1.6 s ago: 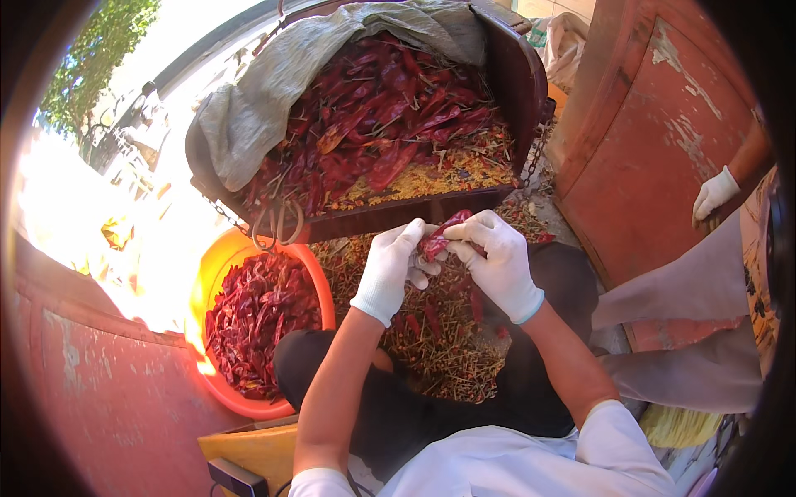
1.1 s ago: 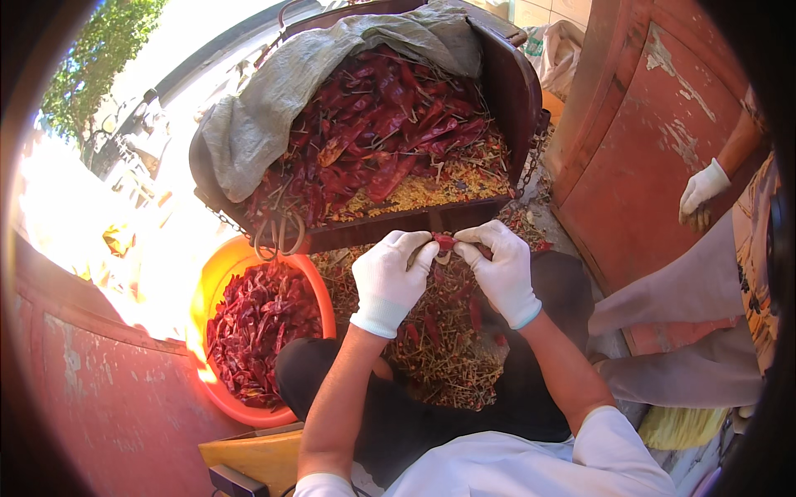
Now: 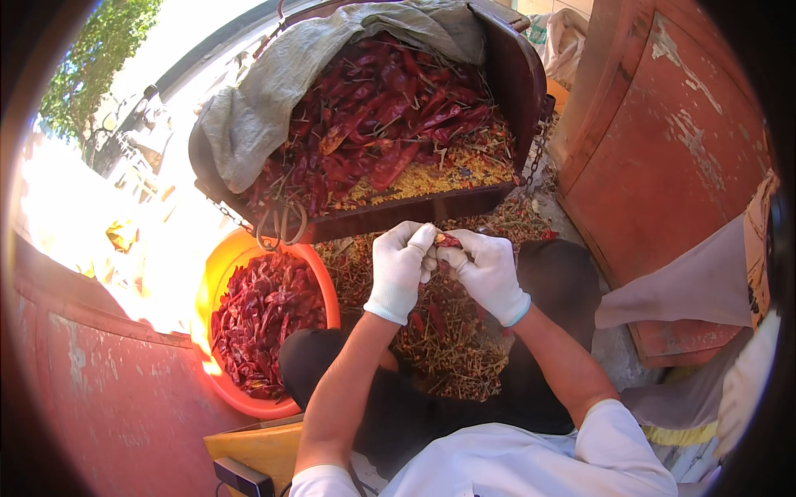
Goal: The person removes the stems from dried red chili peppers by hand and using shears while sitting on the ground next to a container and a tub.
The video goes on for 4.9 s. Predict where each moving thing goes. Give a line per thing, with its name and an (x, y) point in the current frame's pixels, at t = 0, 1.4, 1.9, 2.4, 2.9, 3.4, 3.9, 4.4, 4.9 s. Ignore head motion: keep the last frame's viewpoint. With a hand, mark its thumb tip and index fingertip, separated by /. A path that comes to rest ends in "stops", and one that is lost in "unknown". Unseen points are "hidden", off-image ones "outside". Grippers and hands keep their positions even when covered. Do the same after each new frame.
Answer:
bunch of dried red chilies: (445, 241) (450, 250) (451, 258) (461, 263) (391, 256) (398, 269) (437, 299) (444, 302) (463, 284)
dried red chili with long stem: hidden hidden hidden hidden hidden (448, 302) (486, 260) (477, 263) (466, 283)
left hand: (428, 224)/(437, 236) (475, 256)/(467, 244) (459, 235)/(463, 240) (478, 270)/(474, 259) (394, 201)/(404, 195) (421, 205)/(420, 211) (491, 278)/(488, 252) (484, 278)/(478, 258) (463, 297)/(463, 277)
right hand: (442, 250)/(440, 239) (478, 208)/(442, 204) (473, 229)/(462, 221) (487, 203)/(474, 200) (438, 329)/(433, 324) (450, 300)/(451, 297) (472, 295)/(483, 290) (482, 293)/(482, 283) (475, 285)/(482, 273)

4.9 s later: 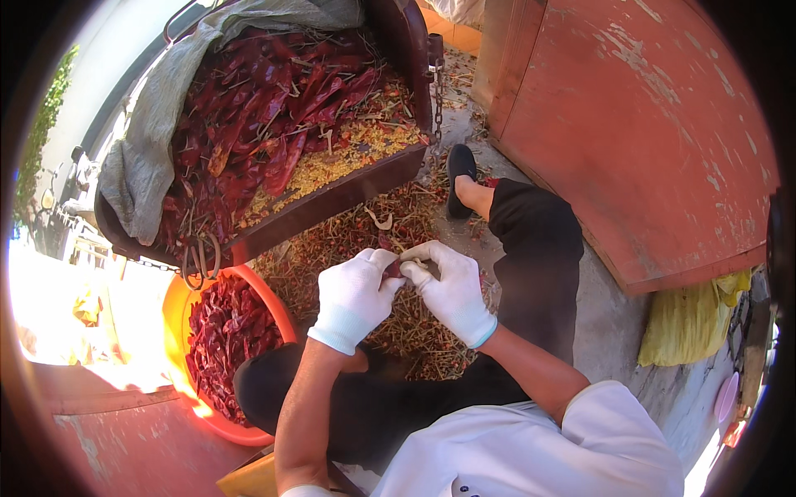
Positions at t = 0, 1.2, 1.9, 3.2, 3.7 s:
bunch of dried red chilies: (392, 270) (382, 277) (381, 293) (363, 301) (382, 269)
dried red chili with long stem: (394, 268) (393, 242) hidden hidden hidden
broad dried red chili: hidden hidden hidden (413, 257) (394, 259)
left hand: (396, 283)/(391, 261) (396, 249)/(393, 250) (412, 259)/(409, 251) (380, 250)/(372, 244) (394, 270)/(384, 262)
right hand: (403, 269)/(408, 253) (403, 218)/(397, 222) (441, 270)/(433, 268) (417, 277)/(409, 273) (413, 279)/(413, 275)

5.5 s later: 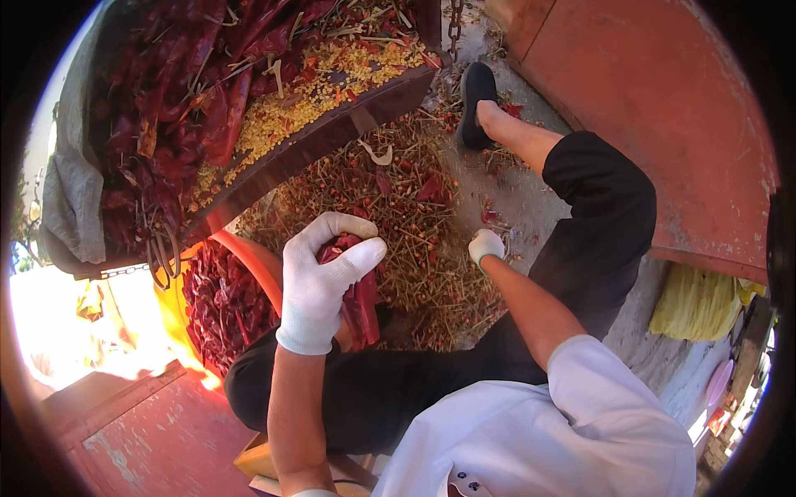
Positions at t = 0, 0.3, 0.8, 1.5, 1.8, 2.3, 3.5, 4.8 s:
bunch of dried red chilies: (357, 292) (358, 277) (389, 266) (407, 270) (408, 276) (403, 285) (351, 278) hidden
wrinkled dried red chili: hidden (436, 211) (409, 219) (409, 270) (408, 276) (414, 243) hidden hidden
left hand: (379, 250)/(371, 232) (381, 234)/(376, 232) (414, 248)/(397, 207) (407, 276)/(394, 272) (406, 282)/(395, 279) (420, 262)/(410, 254) (362, 234)/(346, 218) (385, 247)/(383, 239)
right hand: (475, 242)/(476, 238) (440, 216)/(438, 202) (422, 228)/(415, 233) (411, 255)/(426, 257) (413, 264)/(421, 269) (443, 211)/(439, 243) (435, 212)/(435, 212) (391, 231)/(410, 241)

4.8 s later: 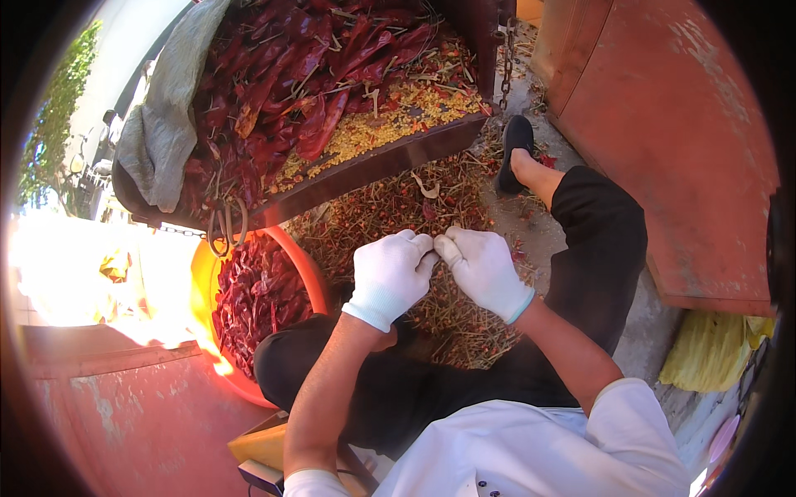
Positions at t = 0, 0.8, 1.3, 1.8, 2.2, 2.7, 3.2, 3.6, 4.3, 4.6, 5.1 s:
small dried red chili: hidden (408, 283) (409, 273) (422, 237) (422, 226) (425, 237) (430, 237) (414, 215) (361, 151) (357, 135) (354, 149)
left hand: (429, 256)/(428, 250) (259, 289)/(252, 282) (369, 249)/(364, 244) (411, 240)/(400, 225) (428, 240)/(420, 221) (431, 246)/(425, 230) (424, 241)/(429, 228) (405, 225)/(411, 203) (341, 200)/(334, 177) (284, 190)/(277, 174) (241, 205)/(231, 200)
right hand: (438, 241)/(451, 253) (435, 286)/(418, 280) (415, 278)/(414, 280) (429, 241)/(426, 232) (432, 239)/(424, 230) (438, 239)/(431, 219) (438, 223)/(436, 220) (430, 221)/(421, 200) (353, 162)/(363, 177) (347, 145)/(338, 151) (354, 153)/(337, 151)

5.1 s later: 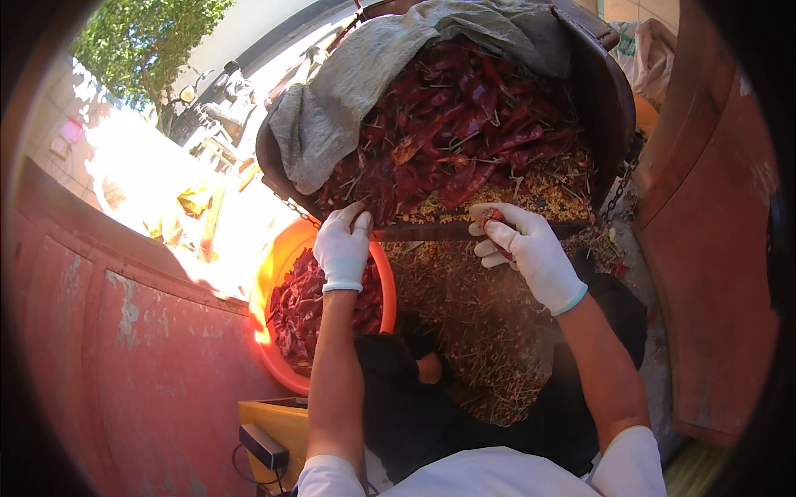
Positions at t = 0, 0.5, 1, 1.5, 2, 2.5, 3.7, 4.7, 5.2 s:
small dried red chili: (491, 217) (485, 224) (478, 213) (496, 232) (509, 227) (505, 234) (515, 230) (519, 235) (510, 233)
dark dried red chili: hidden (368, 182) (463, 216) (483, 231) (485, 228) hidden hidden hidden hidden
left hand: (367, 216)/(358, 207) (374, 191)/(368, 191) (461, 238)/(453, 231) (461, 240)/(456, 229) (422, 218)/(443, 218) (446, 202)/(438, 187) (447, 195)/(436, 191) (449, 204)/(442, 186) (454, 212)/(447, 192)
right hand: (492, 221)/(475, 212) (482, 227)/(470, 225) (470, 221)/(458, 217) (485, 235)/(480, 218) (485, 232)/(479, 231) (477, 239)/(479, 241) (489, 228)/(492, 204) (499, 239)/(495, 231) (485, 241)/(493, 228)

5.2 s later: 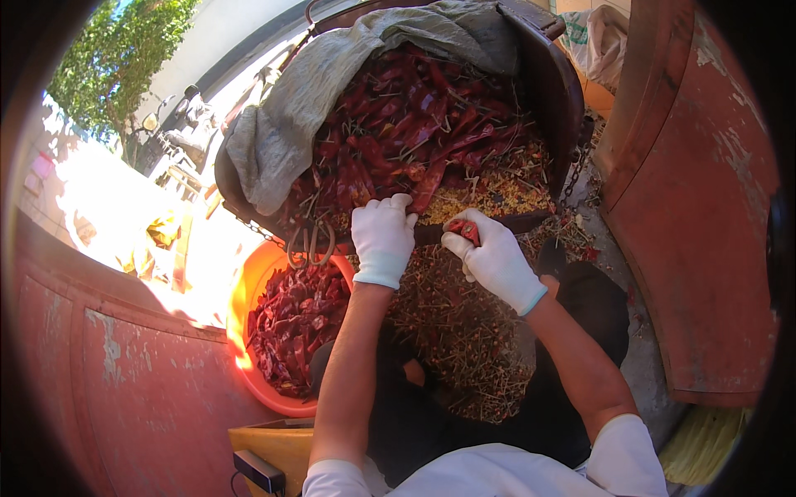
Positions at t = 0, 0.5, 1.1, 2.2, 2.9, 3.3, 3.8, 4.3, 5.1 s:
small dried red chili: (470, 231) (449, 247) (472, 248) (482, 241) hidden hidden hidden hidden hidden
long dried red chili: (427, 188) (434, 235) (461, 245) (468, 234) (453, 238) (445, 234) (438, 239) (442, 233) (515, 182)
metal shears: (311, 240) (311, 240) (311, 240) (311, 240) (311, 240) (313, 234) (313, 244) (320, 263) (462, 243)
left hand: (414, 217)/(405, 198) (417, 240)/(411, 216) (433, 246)/(439, 232) (453, 252)/(447, 226) (440, 252)/(438, 222) (312, 243)/(293, 230) (320, 259)/(305, 242) (345, 272)/(327, 244) (453, 266)/(450, 231)
right hand: (445, 242)/(453, 229) (431, 247)/(427, 211) (434, 264)/(442, 242) (455, 250)/(457, 234) (455, 249)/(444, 241) (457, 233)/(441, 223) (445, 229)/(431, 222) (450, 222)/(439, 215) (521, 184)/(507, 176)

